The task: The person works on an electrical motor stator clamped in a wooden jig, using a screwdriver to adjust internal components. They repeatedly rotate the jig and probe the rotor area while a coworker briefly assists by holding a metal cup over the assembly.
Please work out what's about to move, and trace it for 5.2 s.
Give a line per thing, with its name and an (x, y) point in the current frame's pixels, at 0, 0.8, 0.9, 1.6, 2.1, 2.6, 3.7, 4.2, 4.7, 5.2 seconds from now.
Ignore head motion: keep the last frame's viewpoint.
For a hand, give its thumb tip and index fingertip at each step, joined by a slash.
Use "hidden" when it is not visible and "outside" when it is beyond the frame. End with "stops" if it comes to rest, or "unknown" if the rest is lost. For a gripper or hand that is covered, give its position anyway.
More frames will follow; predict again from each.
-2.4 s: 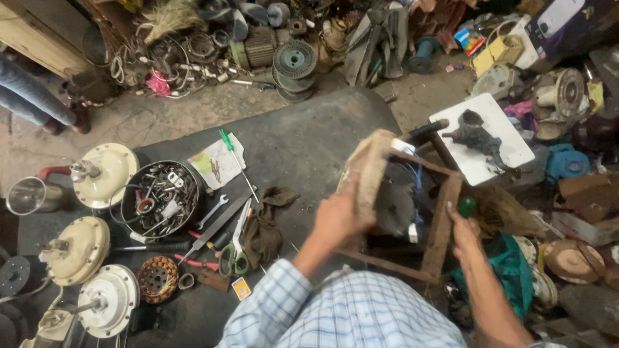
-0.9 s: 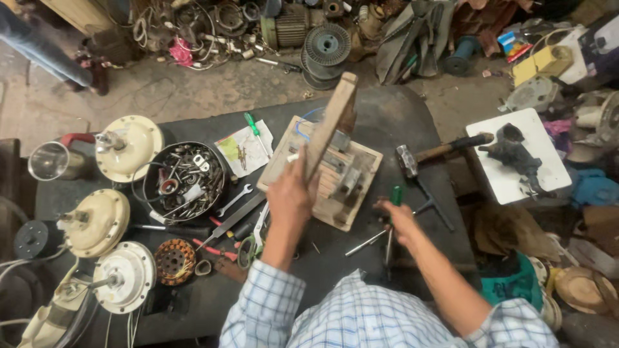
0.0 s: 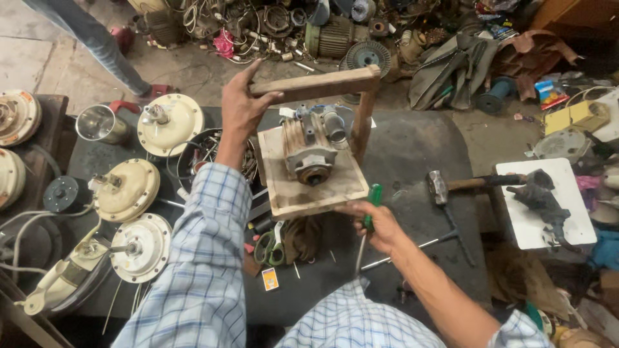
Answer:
wooden jig with motor: (312, 150) (314, 124) (313, 122) (311, 120) (309, 119) (311, 119) (313, 122) (314, 122) (314, 121) (319, 121)
screwdriver with thick dark green handle: (369, 217) (413, 180) (424, 180) (361, 147) (355, 146) (358, 145) (360, 128) (362, 128) (373, 117) (389, 137)
left hand: (282, 95)/(257, 57) (267, 58)/(243, 38) (265, 55)/(240, 36) (244, 77)/(216, 63) (229, 73)/(213, 60) (226, 51)/(215, 39) (237, 79)/(209, 65) (228, 77)/(205, 64) (225, 76)/(213, 67) (227, 75)/(214, 65)
right hand: (360, 207)/(352, 208) (398, 168)/(393, 170) (419, 165)/(410, 170) (350, 148)/(352, 136) (342, 155)/(339, 140) (357, 154)/(343, 147) (377, 147)/(349, 136) (348, 145)/(357, 149) (365, 137)/(368, 136) (380, 158)/(379, 148)

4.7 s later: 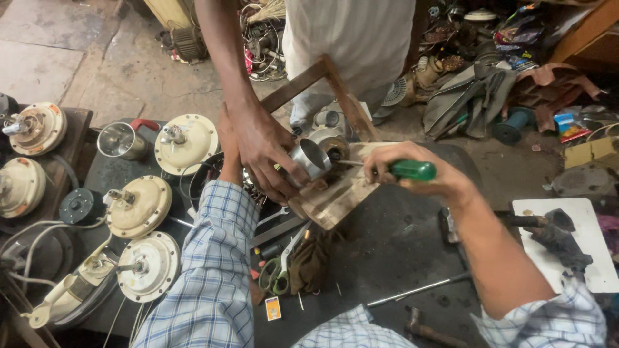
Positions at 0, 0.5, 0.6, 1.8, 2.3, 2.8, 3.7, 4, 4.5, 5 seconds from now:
wooden jig with motor: (327, 153) (333, 154) (332, 153) (340, 162) (352, 186) (365, 166) (370, 174) stops
screwdriver with thick dark green handle: (389, 167) (400, 185) (400, 184) (393, 238) (402, 238) (422, 159) (421, 222) stops
left hand: (244, 107)/(233, 98) (246, 107)/(234, 97) (247, 107)/(232, 96) (261, 115)/(249, 107) (294, 146)/(276, 127) (349, 172)/(319, 148) (337, 213)/(328, 198) (259, 293)/(261, 289) (229, 333)/(234, 343) (261, 302)/(259, 293)
right hand: (378, 182)/(382, 181) (393, 204)/(392, 193) (381, 190)/(395, 196) (385, 227)/(389, 220) (388, 228)/(394, 228) (403, 145)/(406, 147) (417, 155)/(414, 159) (406, 244)/(411, 229) (401, 329)/(400, 319) (373, 339)/(374, 329)

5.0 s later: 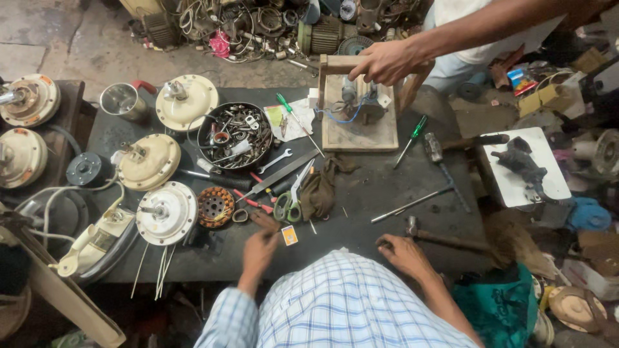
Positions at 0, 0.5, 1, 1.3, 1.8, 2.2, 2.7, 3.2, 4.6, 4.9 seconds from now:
left hand: (278, 233)/(273, 229) (295, 240)/(289, 251) (294, 244)/(277, 252) (297, 228)/(281, 231) (318, 178)/(326, 166) (314, 181)/(313, 172) (307, 205)/(312, 197) (339, 229)/(351, 217) (351, 235)/(354, 221) (387, 279)/(417, 250)
right hand: (380, 248)/(380, 242) (386, 282)/(388, 280) (380, 272)/(381, 274) (389, 274)/(388, 274) (410, 303)/(409, 303) (403, 297)/(403, 297) (383, 245)/(385, 238) (343, 247)/(352, 231) outside unknown

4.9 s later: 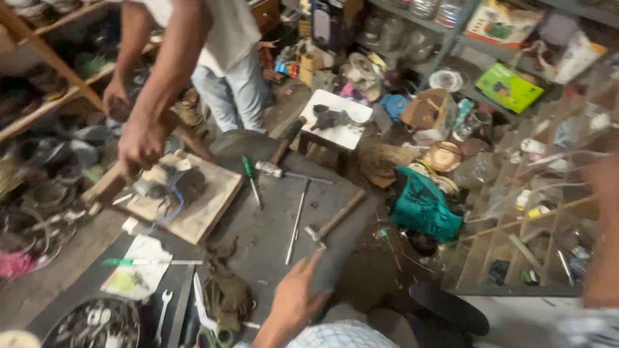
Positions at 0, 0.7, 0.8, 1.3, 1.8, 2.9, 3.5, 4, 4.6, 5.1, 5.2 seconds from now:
small ball-peen hammer: (336, 218) (336, 218) (336, 218) (336, 218) (336, 218) (336, 218) (336, 218) (336, 218) (329, 224) (335, 209) (341, 202)
left hand: (326, 296)/(319, 254) (455, 300)/(516, 273) (474, 301)/(527, 278) (313, 287)/(315, 239) outside outside outside outside outside outside outside

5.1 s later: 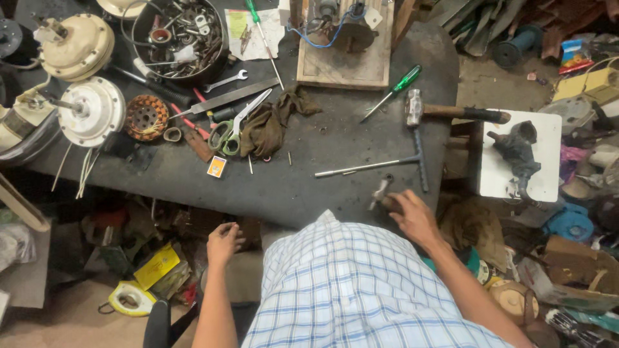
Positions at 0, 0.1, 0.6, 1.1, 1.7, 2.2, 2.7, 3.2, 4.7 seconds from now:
small ball-peen hammer: (406, 213) (418, 217) (410, 210) stops
brown rag: (270, 124) (270, 124) (270, 124) (270, 121) (260, 127) (257, 109) (231, 69) (193, 95) (182, 108)
small black ring: (389, 178) (389, 178) hidden hidden (347, 175) (349, 175) (339, 175) (286, 153) hidden
left hand: (238, 225)/(238, 223) (244, 227)/(244, 226) (250, 220)/(247, 217) (280, 170)/(274, 148) (242, 126)/(243, 115) (252, 90)/(253, 74) (215, 50)/(214, 34) (221, 125)/(209, 102) (176, 126)/(173, 116)
right hand: (392, 215)/(391, 194) (404, 214)/(406, 195) (373, 189)/(374, 176) (350, 179)/(345, 173) (347, 181)/(345, 174) (350, 181)/(348, 174) (337, 180)/(336, 171) (289, 159)/(289, 151) (264, 143)/(267, 134)

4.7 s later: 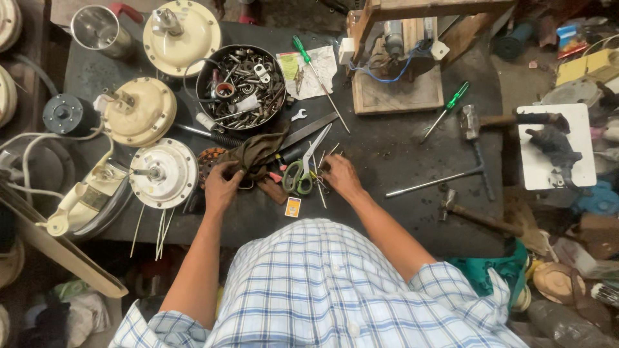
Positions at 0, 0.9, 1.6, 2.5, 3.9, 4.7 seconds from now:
green-handled scissors: (302, 167) (302, 167) (301, 157) (307, 153) stops
orange matchbox: (292, 207) (292, 207) hidden hidden hidden (286, 191)
left hand: (241, 171)/(234, 162) (237, 173)/(229, 159) (284, 207)/(292, 195) (281, 199)/(290, 186) (286, 159)/(297, 154) (282, 190)/(289, 165)
right hand: (322, 173)/(324, 164) (338, 174)/(336, 166) (312, 207)/(308, 194) (311, 200)/(305, 194) (392, 155)/(396, 139) (446, 21)/outside

